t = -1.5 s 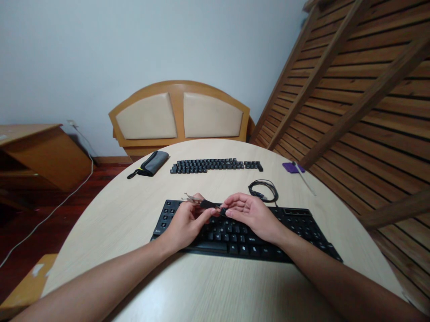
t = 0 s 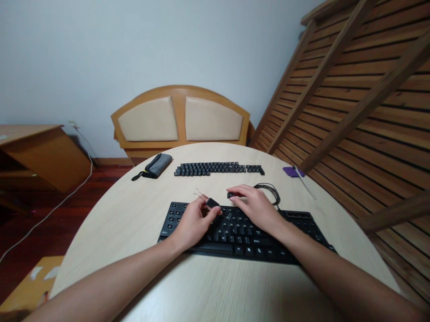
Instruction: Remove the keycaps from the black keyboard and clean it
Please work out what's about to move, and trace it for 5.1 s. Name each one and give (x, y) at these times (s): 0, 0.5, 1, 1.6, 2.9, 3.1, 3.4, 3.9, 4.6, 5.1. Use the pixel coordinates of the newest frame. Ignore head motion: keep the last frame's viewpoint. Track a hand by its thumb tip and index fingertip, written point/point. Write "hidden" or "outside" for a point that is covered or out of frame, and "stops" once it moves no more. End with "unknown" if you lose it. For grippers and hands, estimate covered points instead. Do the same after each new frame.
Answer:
black keyboard: (245, 233) (245, 233) (245, 233) (245, 233) (230, 234) stops
wire keycap puller with black handle: (212, 204) (215, 206) (216, 207) (216, 207) (219, 208) (219, 208) (219, 214) (215, 211) (211, 208) (208, 209)
black keycap: (230, 195) (216, 175) (212, 173) stops
left hand: (220, 206)/(218, 210) (221, 210)/(220, 214) (222, 211)/(219, 214) (222, 211)/(219, 214) (220, 212)/(215, 222) (219, 215)/(214, 225) (219, 225)/(216, 231) (217, 218)/(211, 227) (216, 215)/(213, 222) (215, 215)/(213, 221)
right hand: (231, 197)/(225, 192) (219, 176)/(214, 174) (215, 175)/(211, 171) (214, 175)/(210, 171) (224, 253)/(220, 216) (225, 248)/(220, 218) (223, 242)/(220, 225) (220, 232)/(219, 230) (219, 231)/(218, 223) (220, 231)/(217, 222)

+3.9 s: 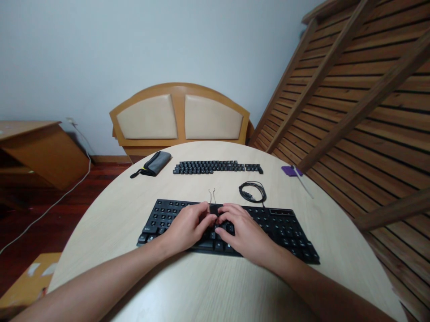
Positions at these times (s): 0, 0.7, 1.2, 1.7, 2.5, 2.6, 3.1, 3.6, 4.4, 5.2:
wire keycap puller with black handle: (213, 208) (209, 205) (206, 206) (205, 205) (207, 207) (208, 207) (208, 208) (208, 208) (209, 208) (211, 212)
black keycap: hidden hidden (217, 221) (215, 223) (226, 201) (227, 189) (218, 172) stops
right hand: (217, 229)/(217, 227) (216, 228)/(216, 221) (218, 228)/(215, 219) (216, 228)/(213, 221) (224, 204)/(224, 202) (224, 193)/(226, 191) (217, 175)/(218, 172) (218, 173)/(215, 170) (240, 251)/(227, 209) (222, 244)/(216, 229)

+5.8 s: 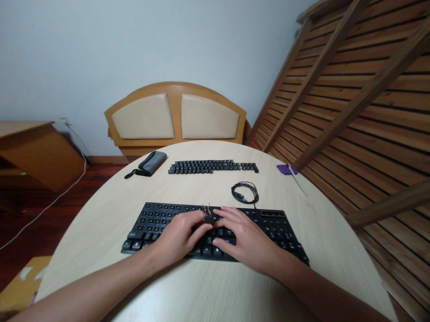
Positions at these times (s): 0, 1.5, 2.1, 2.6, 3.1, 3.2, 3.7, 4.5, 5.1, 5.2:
wire keycap puller with black handle: (209, 218) (203, 209) (203, 210) (204, 211) stops
black keycap: hidden (210, 231) (223, 184) (218, 172) (216, 170) stops
left hand: (211, 225)/(213, 230) (207, 215)/(202, 225) (207, 216)/(204, 226) (207, 216)/(203, 226) (208, 217)/(204, 226) stops
right hand: (215, 242)/(213, 231) (210, 237)/(208, 230) (224, 187)/(222, 183) (221, 174)/(217, 172) (217, 173)/(215, 171) (217, 173)/(214, 171) (221, 199)/(220, 190) (218, 270)/(212, 222) (218, 266)/(211, 226) (218, 266)/(211, 226)

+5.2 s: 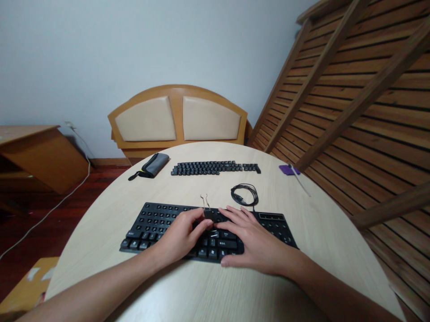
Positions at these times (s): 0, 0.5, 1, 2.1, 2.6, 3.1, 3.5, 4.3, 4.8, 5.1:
black keycap: hidden hidden hidden (216, 234) (222, 208) (227, 175) (224, 172) stops
left hand: (211, 220)/(210, 230) (214, 228)/(214, 235) (213, 225)/(215, 230) (213, 220)/(209, 228) (211, 219)/(209, 226) (211, 219)/(209, 226) (210, 219)/(208, 227) (210, 219)/(208, 227) (211, 218)/(207, 225) (210, 222)/(204, 231)
right hand: (222, 267)/(214, 227) (222, 269)/(215, 227) (219, 240)/(217, 232) (217, 238)/(212, 234) (224, 211)/(220, 207) (228, 176)/(225, 174) (226, 173)/(223, 172) (226, 176)/(222, 169) (237, 263)/(221, 216) (230, 273)/(216, 221)

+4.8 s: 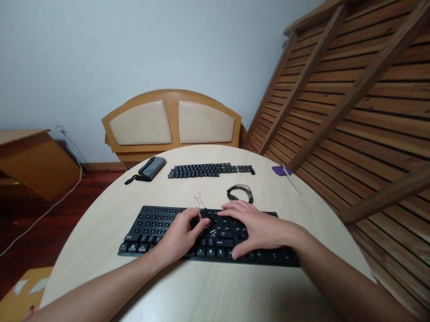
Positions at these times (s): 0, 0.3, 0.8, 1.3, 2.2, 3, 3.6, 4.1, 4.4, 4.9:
wire keycap puller with black handle: (204, 213) (206, 216) (210, 219) (207, 216) (203, 216) (196, 210) (201, 213) stops
black keycap: hidden hidden hidden hidden (215, 231) (213, 218) (225, 178) stops
left hand: (208, 219)/(205, 226) (208, 222)/(202, 231) (211, 227)/(214, 223) (214, 227)/(212, 225) (211, 222)/(210, 219) (205, 213)/(201, 208) (207, 217)/(206, 213) stops
right hand: (234, 260)/(218, 216) (228, 271)/(214, 222) (217, 250)/(212, 231) (217, 239)/(212, 234) (218, 236)/(212, 234) (216, 220)/(213, 218) (228, 178)/(227, 177) (225, 176)/(224, 174) (225, 176)/(223, 173) (230, 180)/(226, 174)

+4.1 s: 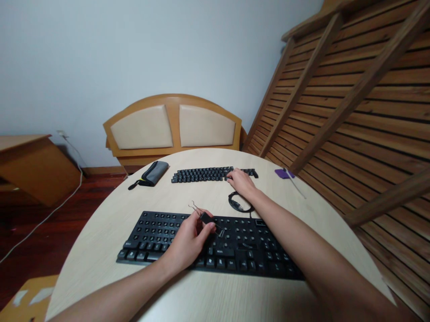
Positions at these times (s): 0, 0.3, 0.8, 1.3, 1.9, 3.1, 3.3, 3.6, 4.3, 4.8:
black keyboard: (213, 242) (213, 242) (213, 242) (213, 242) (187, 247) (180, 247) stops
wire keycap puller with black handle: (206, 218) (206, 218) (206, 218) (207, 218) (215, 227) (222, 239) (223, 239) (215, 227) stops
black keycap: hidden hidden hidden hidden hidden hidden hidden (241, 239) (248, 181) (245, 178)
left hand: (213, 223)/(212, 219) (214, 223)/(212, 219) (213, 223)/(212, 220) (214, 223)/(213, 219) (222, 233)/(222, 227) (234, 249)/(228, 239) (233, 247)/(226, 238) (226, 234)/(220, 226) (224, 235)/(223, 228) (226, 237)/(224, 230)
right hand: (228, 179)/(227, 178) (228, 179)/(226, 177) (233, 184)/(229, 177) (261, 259)/(243, 217) (232, 277)/(221, 226) (236, 260)/(237, 256) (238, 261)/(237, 257) (240, 248)/(239, 243) (247, 183)/(245, 181) (246, 180)/(244, 176)

